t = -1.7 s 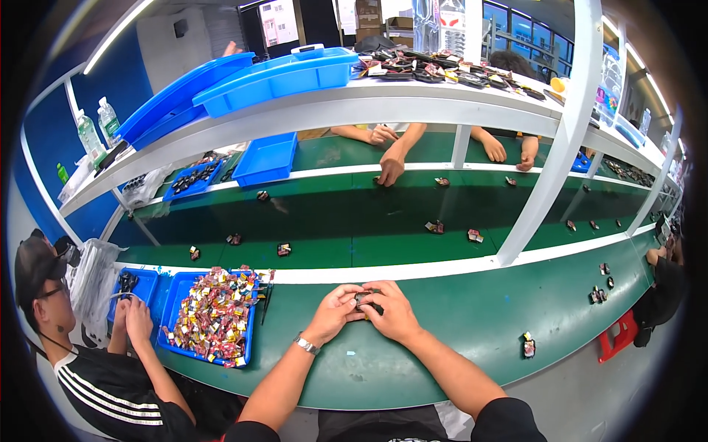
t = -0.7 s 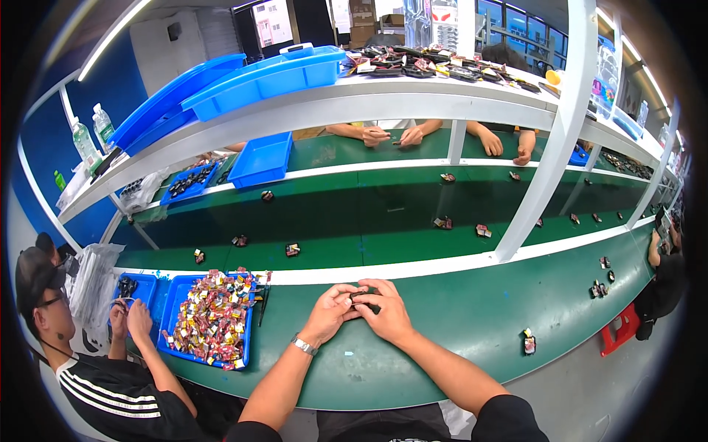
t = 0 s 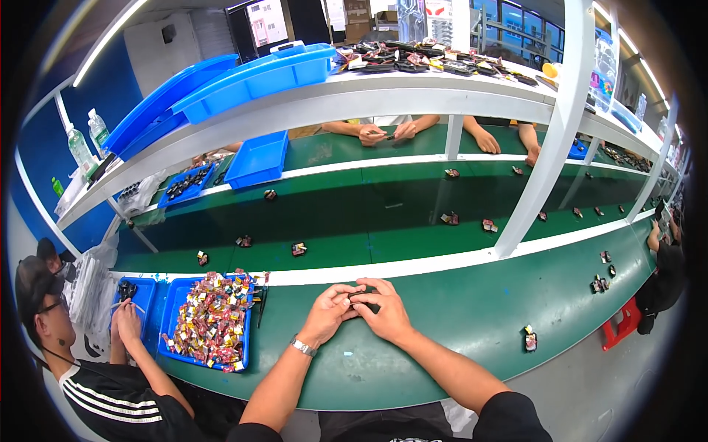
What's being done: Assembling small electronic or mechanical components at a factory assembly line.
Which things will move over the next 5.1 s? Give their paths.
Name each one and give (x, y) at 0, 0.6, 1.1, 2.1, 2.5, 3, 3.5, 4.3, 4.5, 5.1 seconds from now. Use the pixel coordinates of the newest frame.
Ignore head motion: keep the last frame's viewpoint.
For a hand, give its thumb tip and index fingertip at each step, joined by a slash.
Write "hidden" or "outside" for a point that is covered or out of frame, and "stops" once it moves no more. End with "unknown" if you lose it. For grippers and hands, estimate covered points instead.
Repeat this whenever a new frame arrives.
small black casing with red circuit board: (361, 298) (355, 302) (356, 302) (365, 310) (419, 248) stops
small black casing with red circuit board: (450, 219) (450, 219) (450, 219) (450, 219) (450, 219) (474, 215) (358, 320) (353, 308) (355, 309) (361, 303)
right hand: (358, 307)/(353, 298) (358, 300)/(356, 294) (359, 300)/(358, 292) (355, 293)/(355, 286) (438, 213)/(438, 211) (481, 212)/(483, 211) (364, 294)/(360, 289) (365, 304)/(364, 299) stops

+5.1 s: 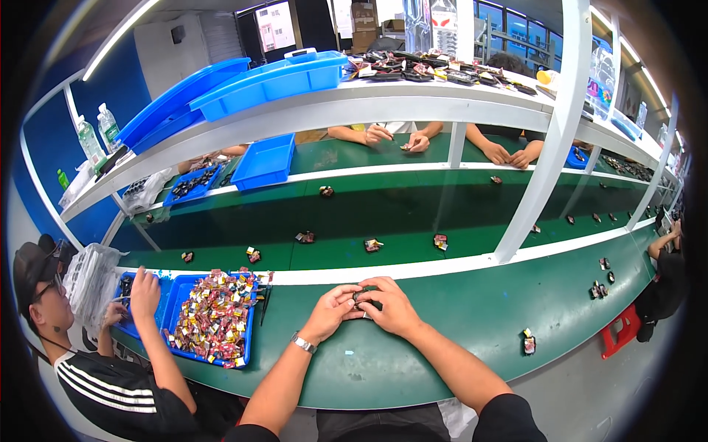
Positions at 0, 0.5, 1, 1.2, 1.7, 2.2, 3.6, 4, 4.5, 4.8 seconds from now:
small black casing with red circuit board: (364, 299) (366, 297) (364, 296) (365, 297) (369, 301) (367, 296) (381, 257) (398, 256) stops
small black casing with red circuit board: (373, 245) (373, 245) (373, 245) (373, 245) (373, 245) (373, 245) (373, 245) (365, 274) (354, 316) (353, 303)
left hand: (353, 299)/(359, 289) (352, 300)/(357, 290) (351, 298)/(356, 288) (353, 298)/(358, 287) (354, 299)/(357, 289) (352, 300)/(357, 287) (348, 289)/(346, 271) (350, 292)/(351, 274) (354, 296)/(365, 291) (353, 298)/(357, 284)
right hand: (364, 306)/(361, 300) (360, 308)/(354, 300) (362, 303)/(361, 294) (363, 299)/(365, 292) (361, 299)/(363, 293) (359, 301)/(360, 292) (370, 269)/(370, 262) (417, 239)/(430, 224) (366, 313)/(363, 298) (364, 302)/(366, 295)

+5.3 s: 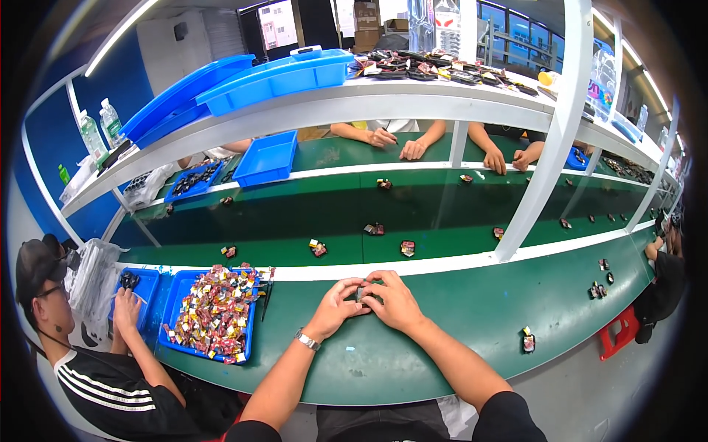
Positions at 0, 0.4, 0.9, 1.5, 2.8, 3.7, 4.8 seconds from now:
right hand: (368, 300)/(368, 294) (366, 305)/(365, 300) (363, 301)/(362, 295) (360, 301)/(359, 295) (356, 303)/(353, 295) (364, 297)/(367, 293) (364, 296)/(361, 287)

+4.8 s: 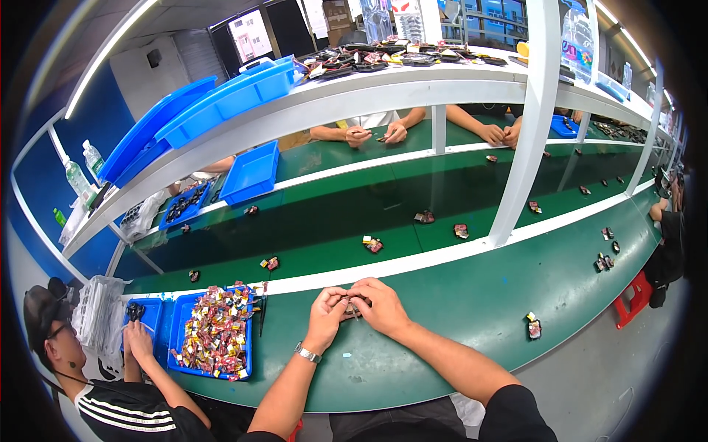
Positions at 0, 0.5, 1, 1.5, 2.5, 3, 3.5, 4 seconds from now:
small black casing with red circuit board: (352, 306) (354, 303) (353, 301) (358, 302) (425, 241) stops
small black casing with red circuit board: (424, 218) (424, 218) (424, 218) (424, 218) (450, 210) (335, 316) (325, 309) (334, 308)
left hand: (346, 300)/(345, 293) (346, 306)/(344, 292) (346, 306)/(344, 290) (346, 305)/(346, 289) (346, 302)/(348, 288) (358, 306)/(363, 290) stops
right hand: (356, 301)/(351, 292) (356, 302)/(351, 295) (358, 304)/(351, 299) (357, 303)/(351, 295) (455, 207)/(462, 203) (367, 302)/(365, 294) (364, 306)/(359, 298) (365, 310)/(364, 306)

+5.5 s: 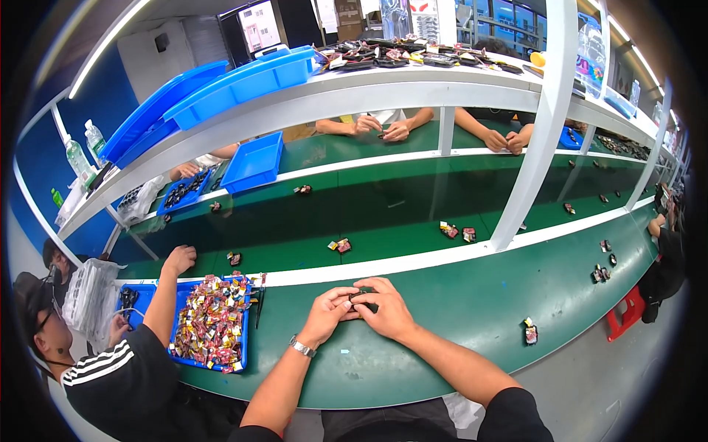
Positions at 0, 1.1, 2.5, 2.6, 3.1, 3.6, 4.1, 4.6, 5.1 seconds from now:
small black casing with red circuit board: (361, 301) (357, 301) (448, 232) stops
small black casing with red circuit board: (448, 230) (448, 230) hidden hidden (415, 247) (351, 298) (351, 304) (363, 298) (354, 297)
right hand: (359, 307)/(355, 300) (360, 302)/(359, 295) (475, 223)/(478, 218) (475, 223)/(478, 220) (425, 250)/(421, 228) (364, 296)/(357, 273) (361, 301)/(355, 287) (360, 302)/(355, 295) (363, 303)/(359, 296)

